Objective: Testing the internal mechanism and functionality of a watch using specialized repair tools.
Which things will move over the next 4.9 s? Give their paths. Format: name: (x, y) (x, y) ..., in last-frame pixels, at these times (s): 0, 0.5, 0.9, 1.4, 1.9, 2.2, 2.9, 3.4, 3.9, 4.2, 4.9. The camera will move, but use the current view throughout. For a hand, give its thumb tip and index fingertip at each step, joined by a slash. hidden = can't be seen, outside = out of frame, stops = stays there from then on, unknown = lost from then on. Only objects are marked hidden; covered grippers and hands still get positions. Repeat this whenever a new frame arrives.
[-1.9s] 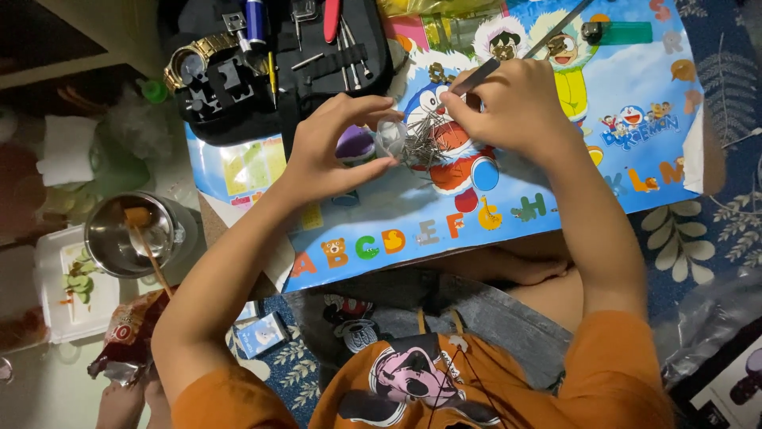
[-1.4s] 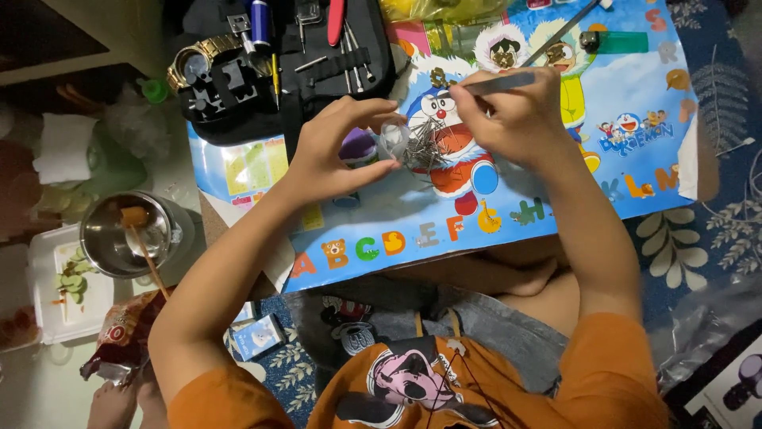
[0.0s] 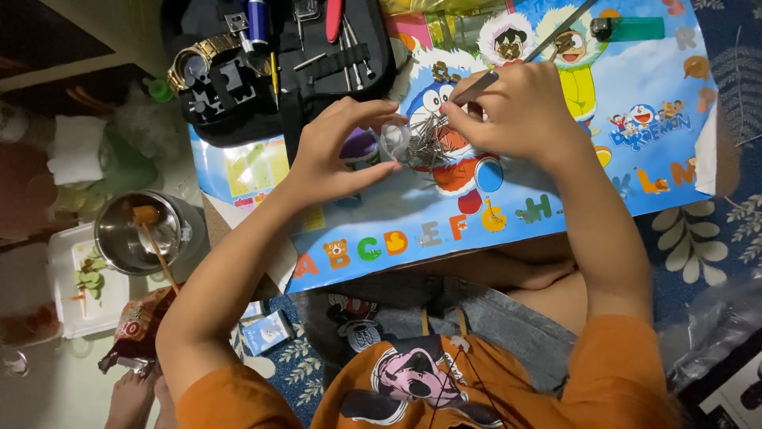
metal tweezers: (468, 94) (468, 89) (471, 86) (522, 68) (490, 101) (494, 94) (484, 95) (495, 77) (472, 93) (519, 98) (481, 75)
left hand: (401, 166)/(393, 110) (402, 166)/(394, 110) (402, 165)/(394, 110) (402, 169)/(397, 112) (402, 170)/(382, 90) (404, 172)/(389, 95) stops
right hand: (453, 99)/(477, 121) (456, 90)/(487, 120) (456, 88)/(470, 107) (474, 78)/(473, 97) (447, 115)/(444, 119) (451, 109)/(449, 120) (436, 111)/(442, 132) (473, 97)/(492, 122) (467, 95)/(507, 129) (470, 99)/(456, 99) (461, 84)/(478, 108)

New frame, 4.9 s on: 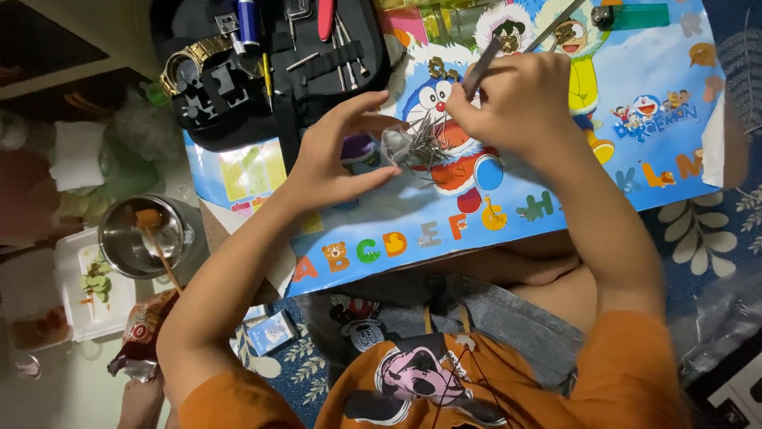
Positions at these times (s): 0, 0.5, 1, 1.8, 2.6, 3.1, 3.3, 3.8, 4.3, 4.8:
metal tweezers: (477, 72) (469, 67) (471, 60) (471, 57) (488, 106) (498, 98) (489, 67) (466, 72) (466, 71) (455, 79)
right hand: (457, 81)/(475, 105) (454, 77)/(490, 105) (457, 74)/(491, 102) (458, 75)/(488, 100) (448, 101)/(429, 108) (460, 95)/(453, 113) (459, 72)/(471, 99) (446, 83)/(478, 119) (451, 84)/(481, 116) (443, 90)/(472, 123)

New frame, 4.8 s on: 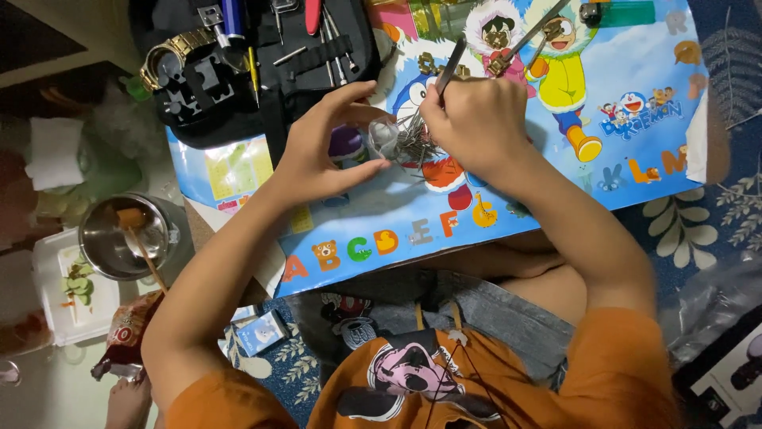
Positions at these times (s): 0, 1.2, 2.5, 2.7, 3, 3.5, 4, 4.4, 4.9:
metal tweezers: (445, 75) (476, 56) (477, 126) (473, 118) (517, 107) (438, 125) (430, 121) stops
small clear plastic container: (383, 139) (384, 138) (382, 135) (380, 132) stops
left hand: (391, 165)/(372, 88) (391, 162)/(372, 88) (389, 157)/(370, 78) (388, 154)/(367, 74) (385, 153)/(362, 77) (384, 149)/(357, 72) (384, 151)/(359, 75) stops
right hand: (433, 87)/(463, 120) (446, 73)/(471, 117) (435, 116)/(416, 117) (430, 110)/(414, 113) (472, 113)/(462, 133) (416, 136)/(438, 147) (415, 130)/(445, 144) (415, 129)/(439, 141) (415, 130)/(448, 144)

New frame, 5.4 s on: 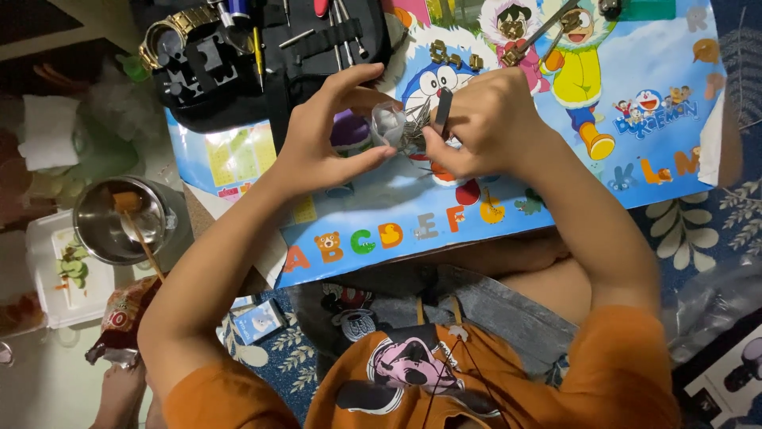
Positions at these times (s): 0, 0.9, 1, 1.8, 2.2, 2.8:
metal tweezers: (441, 114) (494, 79) (515, 75) (459, 117) (461, 104) (456, 114)
right hand: (428, 124)/(465, 140) (453, 95)/(452, 117) (468, 87)/(453, 96) (435, 117)/(453, 135) (435, 119)/(448, 131) (431, 127)/(478, 137)

